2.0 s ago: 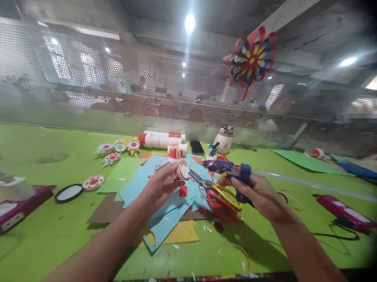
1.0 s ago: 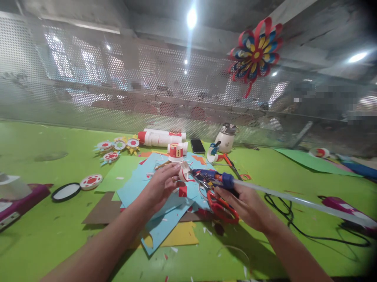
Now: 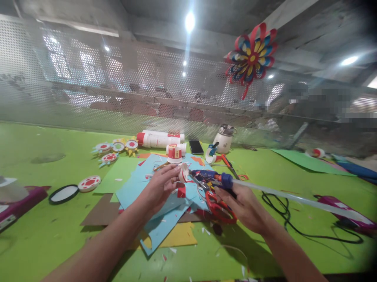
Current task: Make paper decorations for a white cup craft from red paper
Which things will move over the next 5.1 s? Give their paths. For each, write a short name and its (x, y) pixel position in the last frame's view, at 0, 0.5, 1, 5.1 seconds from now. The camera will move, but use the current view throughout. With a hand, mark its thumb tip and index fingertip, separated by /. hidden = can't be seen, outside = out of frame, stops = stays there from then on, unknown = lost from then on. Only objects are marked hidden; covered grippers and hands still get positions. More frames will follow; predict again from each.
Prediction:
right hand: (218, 188)/(215, 195) (217, 190)/(209, 187) (217, 189)/(212, 187) (118, 175)/(122, 170)

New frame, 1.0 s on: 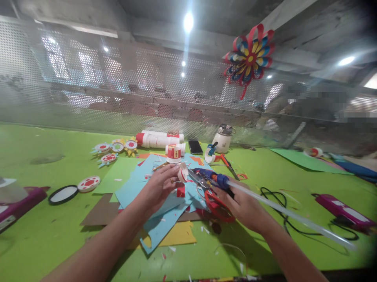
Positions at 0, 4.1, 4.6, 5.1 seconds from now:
white paper cup base with red tabs: (183, 172) hidden hidden (179, 184)
right hand: (216, 188)/(211, 186) (118, 176)/(121, 171) (113, 181)/(113, 175) (115, 156)/(115, 158)

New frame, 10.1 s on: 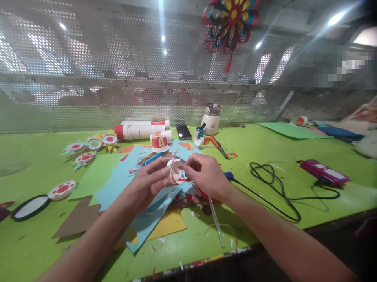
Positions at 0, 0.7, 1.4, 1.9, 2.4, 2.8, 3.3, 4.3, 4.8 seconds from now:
left hand: (171, 169)/(178, 160) (171, 170)/(177, 161) (171, 170)/(176, 162) (172, 170)/(176, 162) (172, 171)/(176, 163) (169, 168)/(173, 161) (171, 168)/(175, 159) (164, 162)/(174, 160) (168, 164)/(178, 169)
right hand: (184, 167)/(188, 173) (184, 167)/(187, 173) (182, 168)/(187, 174) (183, 169)/(187, 174) (183, 168)/(187, 174) (184, 164)/(187, 168) (182, 169)/(184, 172) (182, 163)/(183, 162) (176, 170)/(176, 169)

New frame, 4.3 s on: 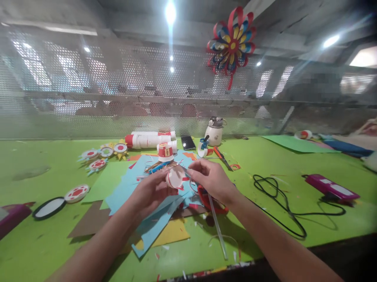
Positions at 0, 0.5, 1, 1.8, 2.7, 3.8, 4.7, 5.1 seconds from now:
white paper cup base with red tabs: (175, 177) (177, 185) (178, 186) (179, 187) (177, 197) (176, 187) (175, 185) (176, 189)
left hand: (171, 171)/(180, 169) (175, 172)/(184, 177) (175, 174)/(181, 177) (175, 175)/(182, 176) (174, 181)/(180, 196) (172, 177)/(179, 179) (170, 173)/(178, 173) (173, 176)/(180, 177)
right hand: (187, 172)/(188, 171) (182, 178)/(182, 178) (183, 175)/(184, 179) (186, 173)/(186, 178) (186, 185)/(185, 186) (185, 178)/(182, 174) (190, 171)/(187, 174) (181, 186)/(182, 191)

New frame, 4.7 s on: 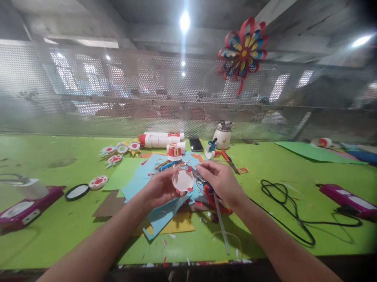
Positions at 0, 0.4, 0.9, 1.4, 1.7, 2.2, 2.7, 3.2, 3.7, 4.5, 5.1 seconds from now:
white paper cup base with red tabs: (183, 180) (184, 183) (188, 178) (187, 180) (186, 180) (186, 180) (186, 179) (184, 182) (188, 177) (191, 177) (194, 179)
left hand: (179, 169)/(186, 170) (182, 172)/(188, 173) (182, 172)/(186, 169) (184, 170)/(183, 173) (184, 170)/(181, 172) (182, 172)/(182, 167) (184, 169)/(188, 172) (183, 172)/(183, 173) (180, 173)/(187, 170) (186, 176)/(186, 181) (182, 168)/(188, 176)
right hand: (198, 168)/(195, 170) (189, 180)/(190, 185) (193, 174)/(194, 179) (191, 178)/(195, 181) (190, 179)/(193, 182) (190, 179)/(194, 183) (192, 175)/(194, 180) (187, 181)/(191, 184) (195, 174)/(195, 177) (191, 181)/(191, 184) (190, 176)/(193, 179)

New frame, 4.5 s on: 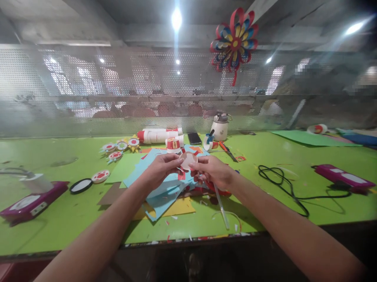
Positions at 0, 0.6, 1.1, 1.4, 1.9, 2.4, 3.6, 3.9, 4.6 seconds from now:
small red paper piece: (194, 153) (195, 153) (197, 149) (196, 151) (196, 151) (195, 151) (191, 155) (186, 151) (187, 150)
left hand: (184, 161)/(184, 166) (180, 154)/(186, 162) (186, 161)/(189, 159) (189, 161)/(191, 161) (186, 159)/(188, 162) (184, 160)/(184, 161) (186, 164)/(189, 164) (186, 162)/(186, 161) (188, 162)/(186, 161)
right hand: (188, 165)/(189, 169) (188, 161)/(191, 164) (192, 158)/(195, 162) (191, 159)/(194, 162) (191, 159)/(194, 163) (189, 159)/(190, 161) (188, 164)/(193, 168) (190, 156)/(190, 160) (186, 168)/(188, 167)

